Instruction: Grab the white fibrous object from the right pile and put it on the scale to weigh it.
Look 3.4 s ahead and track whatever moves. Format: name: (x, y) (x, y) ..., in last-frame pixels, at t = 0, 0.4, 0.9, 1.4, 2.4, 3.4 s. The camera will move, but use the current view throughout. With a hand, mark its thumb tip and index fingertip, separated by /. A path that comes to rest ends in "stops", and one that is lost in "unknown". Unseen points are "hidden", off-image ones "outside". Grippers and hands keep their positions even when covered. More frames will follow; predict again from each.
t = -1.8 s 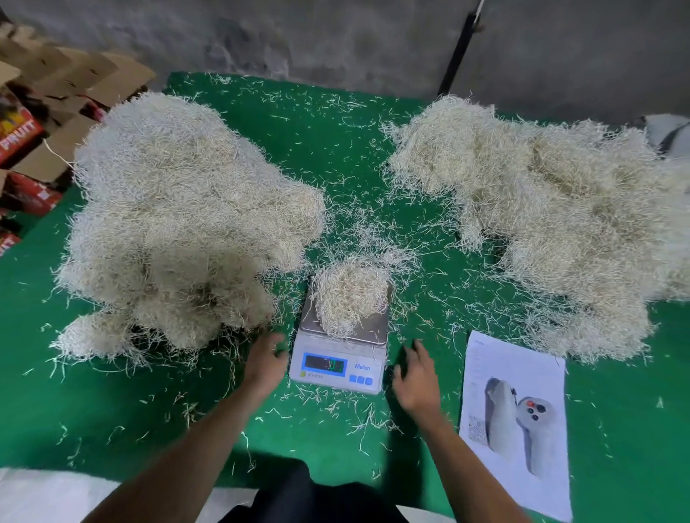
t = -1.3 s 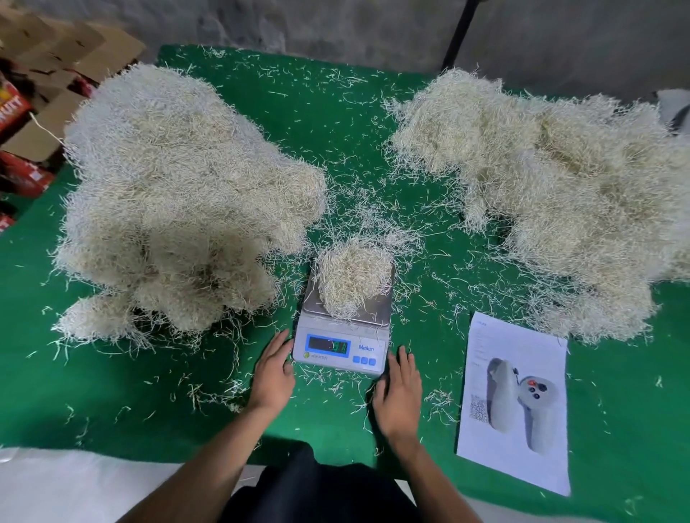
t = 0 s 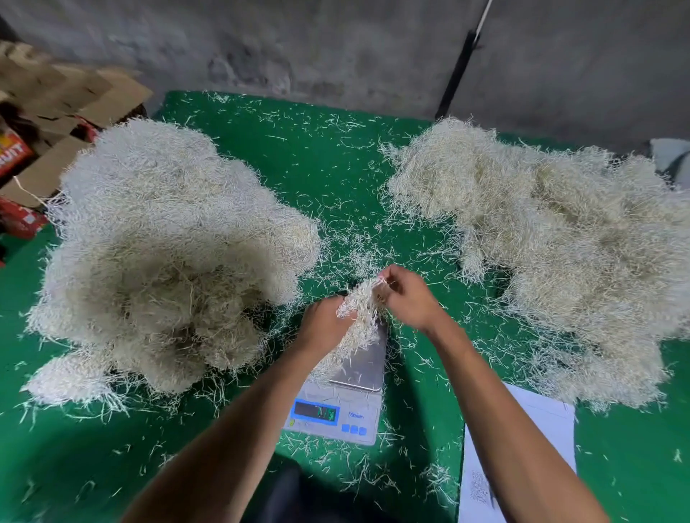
white fibrous clump: (354, 329) (346, 329) (345, 342) (350, 325) (329, 337) (329, 337)
small white fibrous tuft: hidden (357, 246) (381, 171) (373, 203) (409, 271) (409, 271)
left hand: (355, 315)/(344, 302) (342, 306)/(343, 308) (327, 318)/(335, 304) (332, 304)/(334, 278) (277, 346)/(280, 366) (277, 351)/(283, 351)
right hand: (379, 287)/(378, 287) (362, 235)/(361, 240) (404, 143)/(405, 146) (395, 191)/(395, 198) (392, 390)/(403, 360) (400, 330)/(408, 322)

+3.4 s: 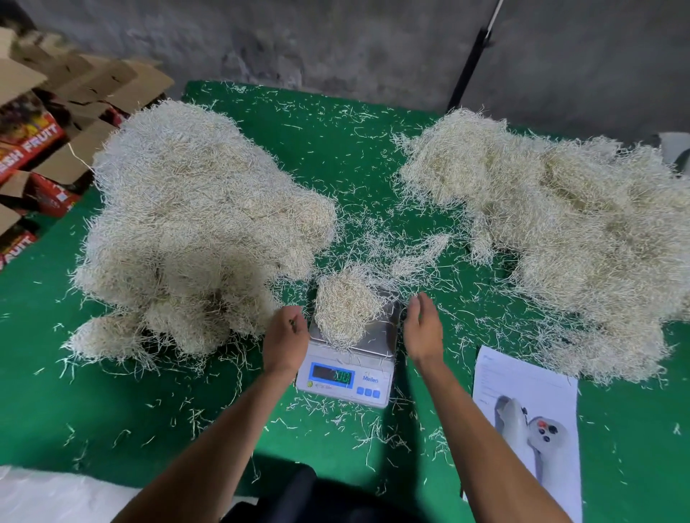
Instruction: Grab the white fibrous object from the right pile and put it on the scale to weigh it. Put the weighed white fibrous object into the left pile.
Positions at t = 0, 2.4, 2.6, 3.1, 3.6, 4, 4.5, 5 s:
white fibrous clump: (347, 305) (208, 205) (201, 169) (189, 157) hidden hidden hidden hidden
white fibrous clump: hidden hidden hidden hidden hidden hidden (491, 228) (478, 216)
left hand: (298, 316)/(303, 317) (195, 187)/(224, 211) (160, 179)/(207, 190) (183, 180)/(211, 188) (300, 200)/(317, 210) (398, 226)/(406, 238) (421, 233)/(424, 241) (426, 223)/(428, 231)
right hand: (413, 299)/(420, 293) (193, 194)/(209, 200) (190, 148)/(209, 172) (171, 163)/(187, 142) (321, 201)/(329, 193) (418, 250)/(426, 245) (440, 224)/(429, 239) (479, 224)/(470, 233)

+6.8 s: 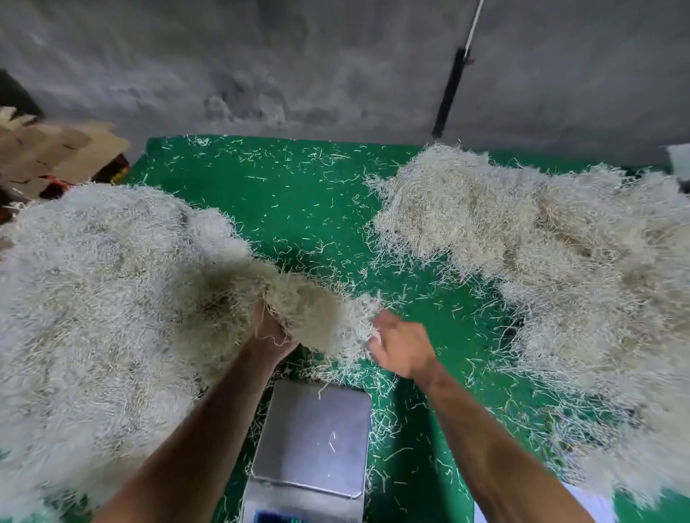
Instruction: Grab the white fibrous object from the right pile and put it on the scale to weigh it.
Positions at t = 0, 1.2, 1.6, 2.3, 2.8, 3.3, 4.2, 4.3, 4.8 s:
white fibrous clump: (321, 315) (299, 337) (294, 404) (284, 456) (297, 459) (297, 459) (297, 459) (308, 458) (307, 457)
white fibrous clump: hidden (389, 310) (398, 328) stops
left hand: (298, 327)/(284, 339) (279, 300)/(296, 307) (306, 348)/(315, 344) (244, 414)/(247, 423) outside/(221, 499) outside/(223, 503) (300, 417)/(270, 372) (323, 419)/(294, 362) (327, 365)/(318, 389)
right hand: (369, 332)/(378, 329) (396, 331)/(413, 326) (341, 326)/(288, 343) (294, 427)/(341, 372) outside outside (344, 383)/(364, 365) (327, 390)/(356, 374) (313, 316)/(314, 330)

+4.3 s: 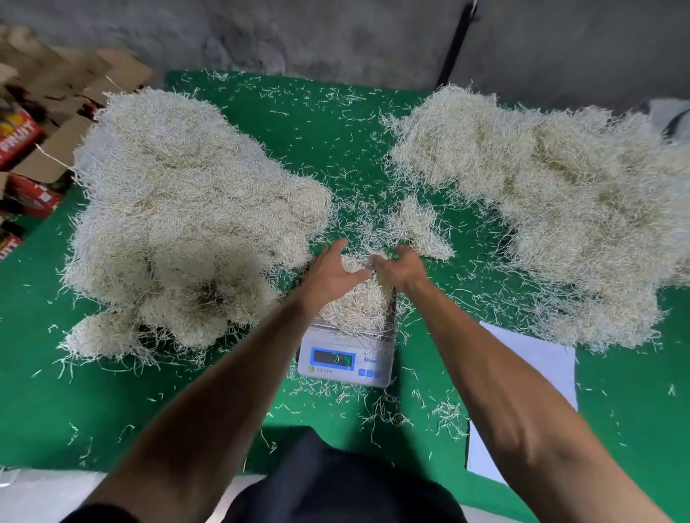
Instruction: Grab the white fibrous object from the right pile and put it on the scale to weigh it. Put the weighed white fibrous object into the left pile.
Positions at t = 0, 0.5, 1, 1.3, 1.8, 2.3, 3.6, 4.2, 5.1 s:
white fibrous clump: (359, 300) (364, 287) (343, 257) (353, 271) (352, 285) (356, 292) (353, 296) (353, 296) (315, 236)
left hand: (371, 271)/(344, 237) (371, 237)/(365, 253) (324, 211)/(323, 217) (329, 221)/(308, 233) (354, 252)/(318, 237) (356, 245)/(351, 286) (289, 347)/(297, 340) (287, 292)/(294, 308) (310, 224)/(332, 230)
right hand: (370, 257)/(389, 254) (369, 187)/(370, 199) (376, 138)/(379, 152) (397, 146)/(394, 159) (405, 230)/(414, 224) (374, 259)/(375, 288) (400, 355)/(399, 338) (417, 295)/(422, 289) (312, 215)/(306, 206)

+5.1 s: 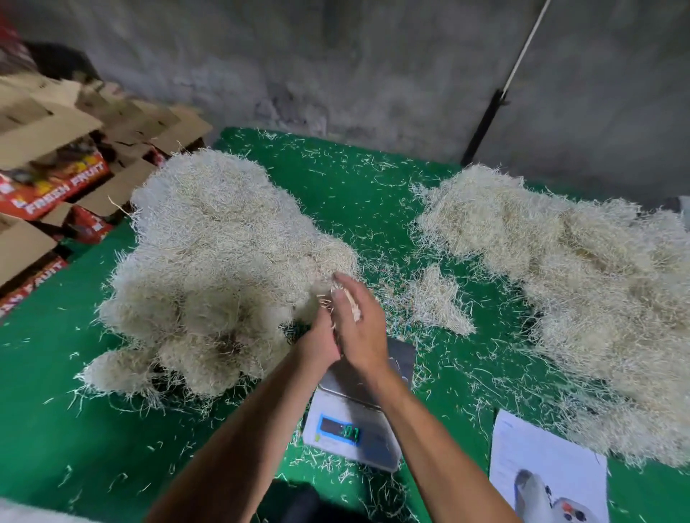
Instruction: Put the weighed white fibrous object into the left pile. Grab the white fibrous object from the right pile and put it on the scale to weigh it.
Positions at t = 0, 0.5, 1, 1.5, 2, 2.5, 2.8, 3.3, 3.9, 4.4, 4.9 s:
white fibrous clump: (340, 303) (340, 282) (296, 249) (262, 200) (274, 177) hidden hidden hidden hidden hidden hidden
white fibrous clump: (438, 300) (438, 300) (438, 300) (438, 300) (438, 300) (438, 300) (438, 300) (427, 298) (416, 272) (371, 315) (392, 358)
left hand: (337, 293)/(357, 299) (334, 275)/(341, 268) (296, 224)/(286, 198) (225, 206)/(227, 188) (222, 210)/(213, 188) (281, 224)/(286, 209) (368, 273)/(375, 260) (418, 298)/(408, 293) (413, 258)/(427, 263) (362, 290)/(373, 303) (311, 385)/(317, 390)
right hand: (341, 287)/(335, 276) (342, 281)/(339, 259) (290, 259)/(297, 231) (250, 204)/(267, 191) (264, 167)/(287, 165) (283, 227)/(303, 203) (374, 273)/(392, 244) (414, 298)/(434, 280) (420, 252)/(425, 257) (381, 303)/(384, 286) (438, 368)/(430, 363)

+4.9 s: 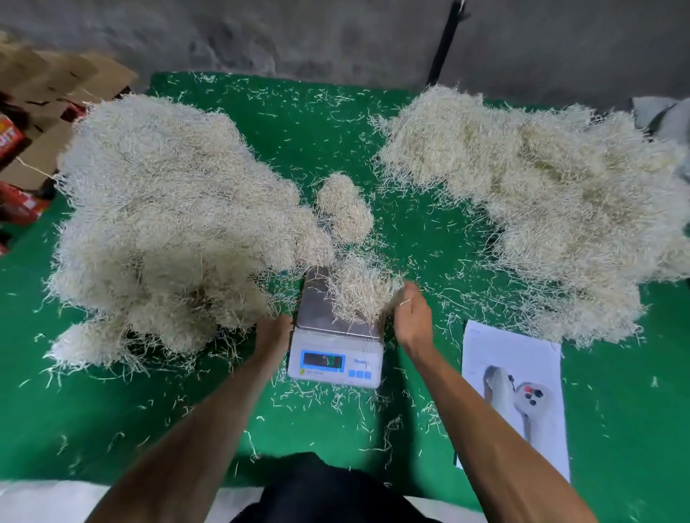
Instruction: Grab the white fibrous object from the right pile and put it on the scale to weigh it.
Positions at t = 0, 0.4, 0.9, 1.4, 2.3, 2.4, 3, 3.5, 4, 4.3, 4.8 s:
small white fibrous tuft: hidden hidden hidden (548, 319) (535, 280) (504, 259) (420, 232) (281, 249) (243, 256) (243, 271) (286, 293)
small white fibrous tuft: hidden hidden hidden hidden hidden hidden hidden (431, 239) (399, 238) (364, 271) (365, 284)
left hand: (290, 326)/(297, 330) (281, 356)/(287, 356) (281, 364)/(286, 356) (358, 333)/(359, 342) (484, 273)/(489, 294) (480, 260)/(488, 280) (409, 223)/(381, 238) (279, 247)/(275, 245) (268, 256)/(248, 256) (244, 253)/(239, 262) (300, 286)/(290, 274)
right hand: (407, 290)/(400, 288) (399, 386)/(414, 362) (396, 385)/(414, 362) (405, 335)/(408, 329) (503, 292)/(498, 280) (476, 271)/(477, 258) (431, 214)/(437, 217) (437, 231)/(432, 237) (415, 240)/(403, 242) (356, 266)/(366, 268) (373, 271)/(365, 277)

